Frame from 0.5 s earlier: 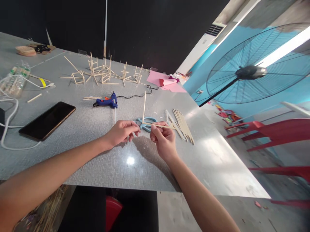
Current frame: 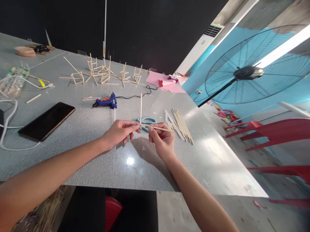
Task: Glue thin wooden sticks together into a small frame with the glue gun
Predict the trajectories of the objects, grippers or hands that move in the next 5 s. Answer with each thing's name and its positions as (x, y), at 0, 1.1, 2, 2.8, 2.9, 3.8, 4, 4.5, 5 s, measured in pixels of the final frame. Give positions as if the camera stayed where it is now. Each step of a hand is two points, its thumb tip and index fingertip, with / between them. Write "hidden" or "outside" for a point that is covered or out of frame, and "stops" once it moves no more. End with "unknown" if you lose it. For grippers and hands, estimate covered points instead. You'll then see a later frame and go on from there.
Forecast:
left hand: (142, 127)/(143, 129) (143, 128)/(142, 132) (142, 127)/(144, 129) (142, 130)/(143, 133) (146, 136)/(145, 141) (142, 127)/(143, 128) (142, 128)/(143, 128) (145, 133)/(145, 137) (136, 117)/(134, 123)
right hand: (149, 128)/(151, 129) (148, 131)/(149, 132) (149, 130)/(150, 131) (146, 134)/(148, 133) (146, 133)/(148, 133) (148, 132)/(150, 132) (147, 133)/(149, 132) (146, 133)/(149, 133) (156, 125)/(155, 129)

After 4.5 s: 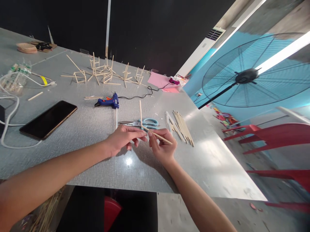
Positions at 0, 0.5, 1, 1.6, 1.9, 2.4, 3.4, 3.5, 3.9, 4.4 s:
L-shaped glued wooden stick pair: (147, 130) (152, 124) (138, 131) (130, 140) (130, 141) (131, 138) hidden hidden hidden hidden
black smartphone: (49, 120) (49, 120) (49, 120) (37, 118) (44, 119) (61, 77) (139, 137) (140, 136) (138, 134) (137, 135)
left hand: (148, 134)/(148, 138) (139, 118)/(137, 124) (115, 104)/(119, 98) (85, 127)/(82, 108) (58, 126)/(38, 122) (66, 87)/(59, 74) (144, 128)/(150, 137) (143, 135)/(150, 137) (134, 113)/(152, 128) (137, 118)/(150, 130)
right hand: (149, 134)/(151, 133) (159, 126)/(157, 130) (142, 140)/(138, 139) (140, 136)/(135, 134) (142, 134)/(137, 134) (141, 132)/(136, 132) (136, 121)/(139, 123) unknown

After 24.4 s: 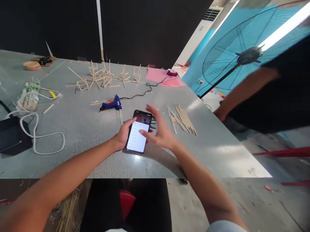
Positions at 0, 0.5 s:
right hand: (139, 130)/(148, 104) (133, 145)/(142, 111)

